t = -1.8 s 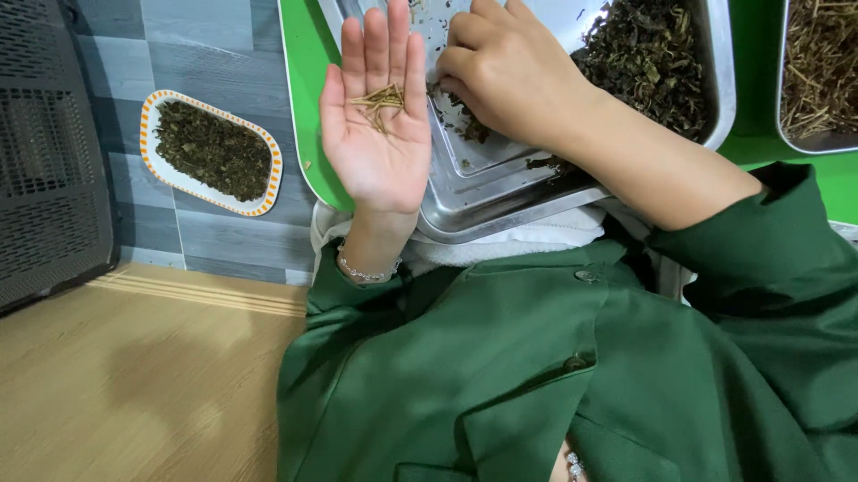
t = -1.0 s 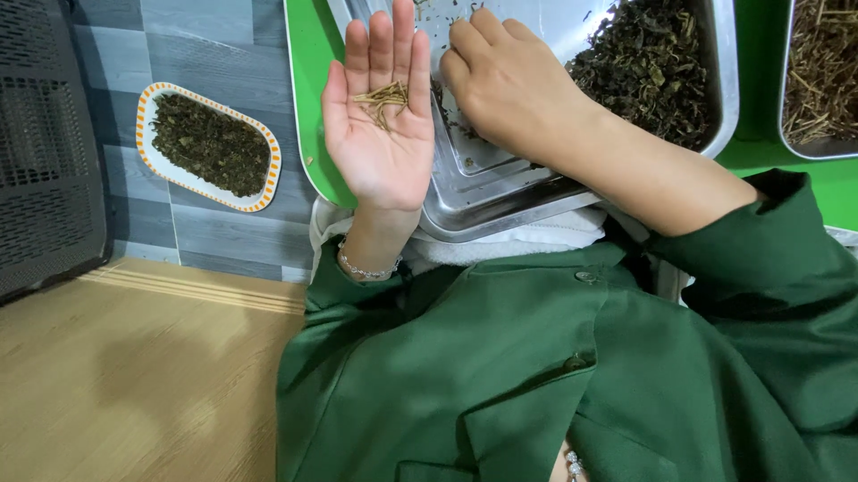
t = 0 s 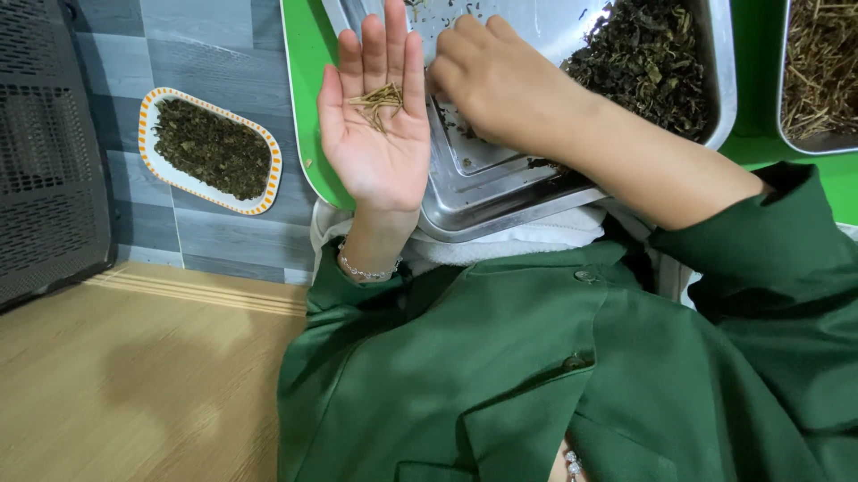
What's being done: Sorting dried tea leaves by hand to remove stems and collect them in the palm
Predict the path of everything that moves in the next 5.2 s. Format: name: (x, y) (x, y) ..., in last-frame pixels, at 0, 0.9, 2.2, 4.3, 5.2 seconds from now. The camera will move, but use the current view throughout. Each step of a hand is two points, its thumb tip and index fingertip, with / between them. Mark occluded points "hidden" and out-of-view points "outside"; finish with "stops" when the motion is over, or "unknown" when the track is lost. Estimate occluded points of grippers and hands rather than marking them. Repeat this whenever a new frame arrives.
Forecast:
bunch of tan tea stems: (377, 103) (389, 97) (412, 96) (407, 95) (421, 97)
left hand: (330, 73)/(347, 33) (351, 60)/(375, 14) (380, 49)/(418, 9) (370, 55)/(398, 13) (388, 51)/(435, 16)
right hand: (445, 82)/(448, 80) (462, 23)/(470, 20) (509, 57)/(503, 48) (517, 64)/(511, 48) (490, 78)/(495, 78)

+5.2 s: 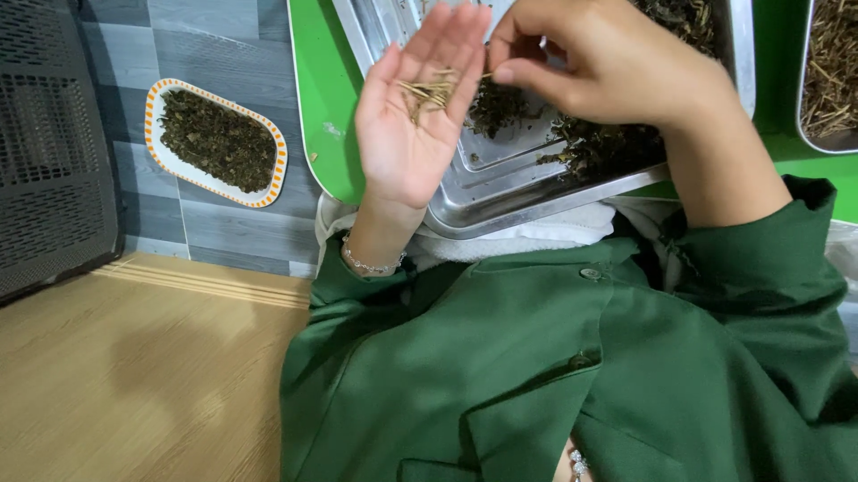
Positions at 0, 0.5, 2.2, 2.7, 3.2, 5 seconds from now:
bunch of tan tea stems: (429, 92) (419, 94) (404, 89) (424, 89) (409, 90) (421, 89)
left hand: (396, 45)/(445, 9) (389, 47)/(426, 7) (369, 48)/(389, 10) (387, 44)/(435, 3) (371, 50)/(393, 11) (388, 44)/(425, 5)
right hand: (500, 73)/(505, 73) (490, 32)/(515, 39) (473, 57)/(488, 57) (465, 58)/(462, 60) (472, 48)/(466, 41) (534, 78)/(520, 79)

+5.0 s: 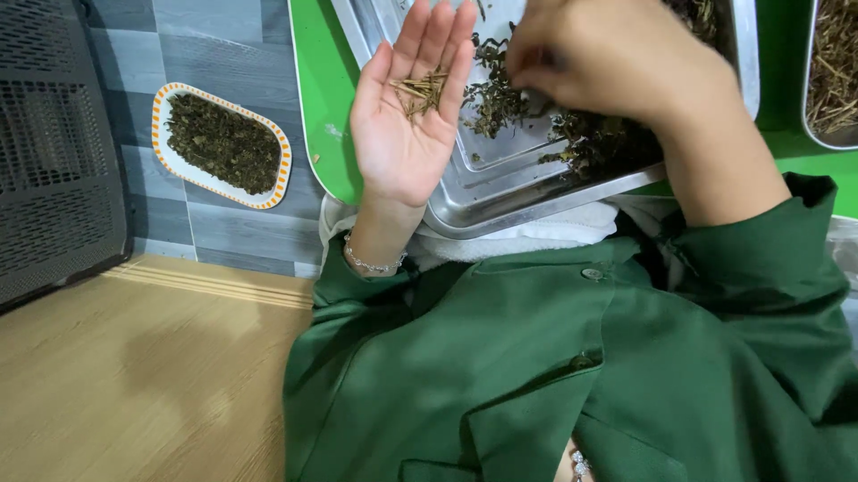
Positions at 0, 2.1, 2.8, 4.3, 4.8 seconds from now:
small pile of dried tea leaves: (497, 91) (498, 95) (475, 103) (497, 90) (498, 85)
right hand: (534, 78)/(520, 79) (513, 63)/(514, 53) (481, 116)/(479, 116) (503, 66)/(502, 53) (546, 53)/(535, 50)

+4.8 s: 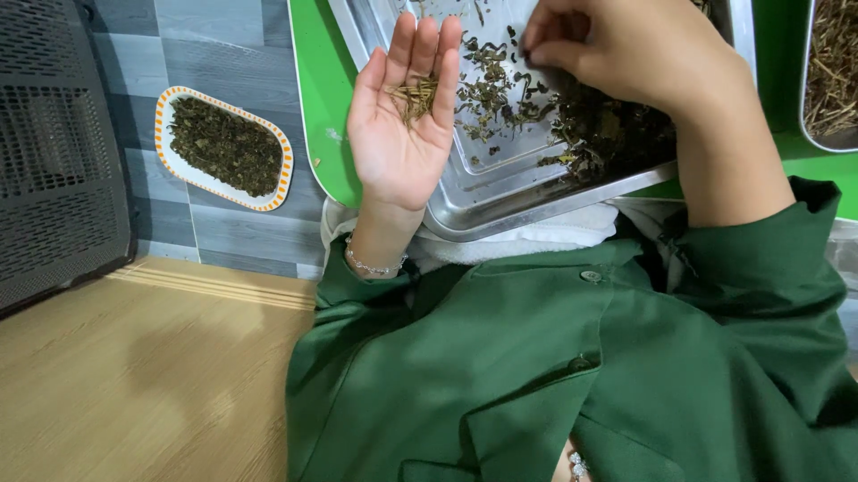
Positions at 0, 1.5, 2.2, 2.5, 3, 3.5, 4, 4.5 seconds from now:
small pile of dried tea leaves: (496, 91) (496, 91) (500, 97) (500, 98) (500, 100) (493, 102) (490, 104) (485, 109)
right hand: (544, 56)/(533, 54) (510, 49)/(496, 30) (533, 68)/(492, 62) (532, 69)/(499, 66) (525, 79)/(498, 82) (522, 79)/(516, 76) (507, 96)/(494, 90) (506, 93)/(503, 99)

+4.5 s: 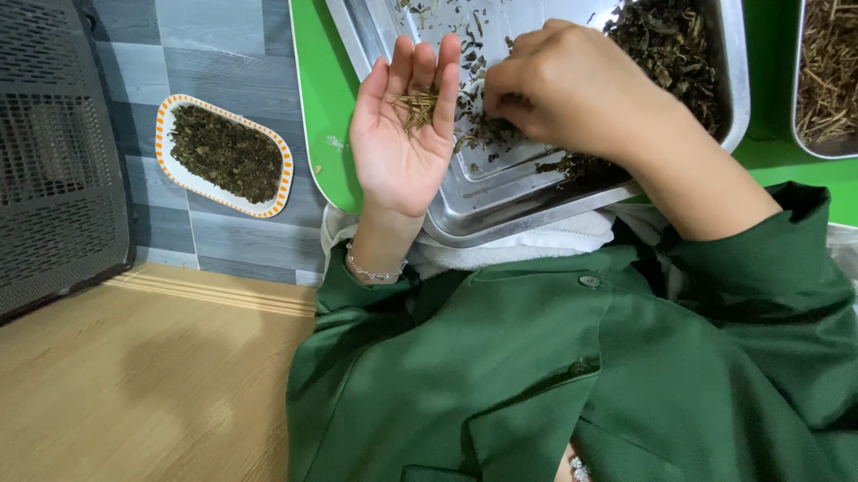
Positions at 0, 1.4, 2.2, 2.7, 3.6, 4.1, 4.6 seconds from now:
bunch of tan tea stems: (416, 108) (416, 107) (417, 107) (418, 105) (433, 111) (412, 104) (406, 106)
left hand: (383, 67)/(407, 44) (382, 65)/(406, 43) (382, 65)/(406, 45) (384, 64)/(412, 46) (407, 64)/(453, 40) (374, 66)/(390, 77) (366, 71)/(376, 54)
right hand: (504, 103)/(502, 108) (492, 97)/(500, 97) (509, 100)/(508, 95) (506, 102)/(500, 94) (488, 41)/(487, 44) unknown

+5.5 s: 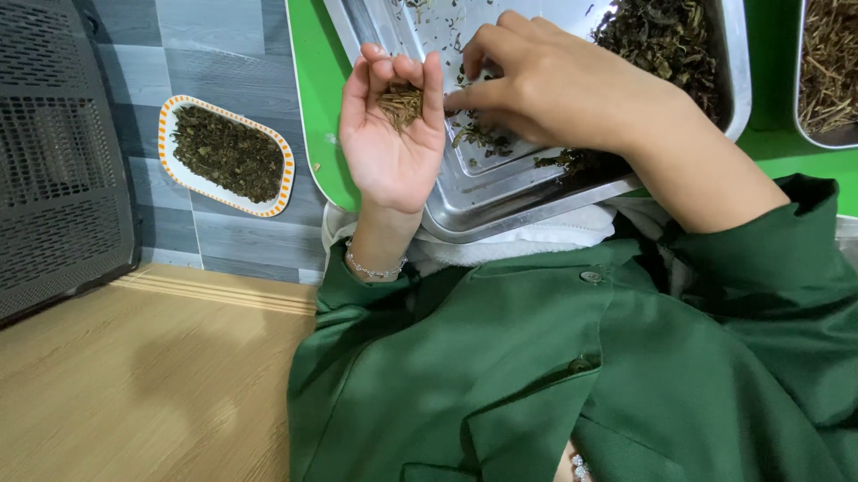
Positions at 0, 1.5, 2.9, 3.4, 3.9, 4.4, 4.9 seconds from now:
small pile of dried tea leaves: (483, 118) (480, 111) (492, 101) (510, 68) outside stops
left hand: (363, 70)/(370, 48) (366, 68)/(374, 51) (378, 64)/(409, 22) (375, 72)/(403, 32) (373, 74)/(398, 36) (375, 73)/(398, 40) (371, 70)/(401, 21)
right hand: (492, 114)/(451, 98) (497, 96)/(482, 101) unknown

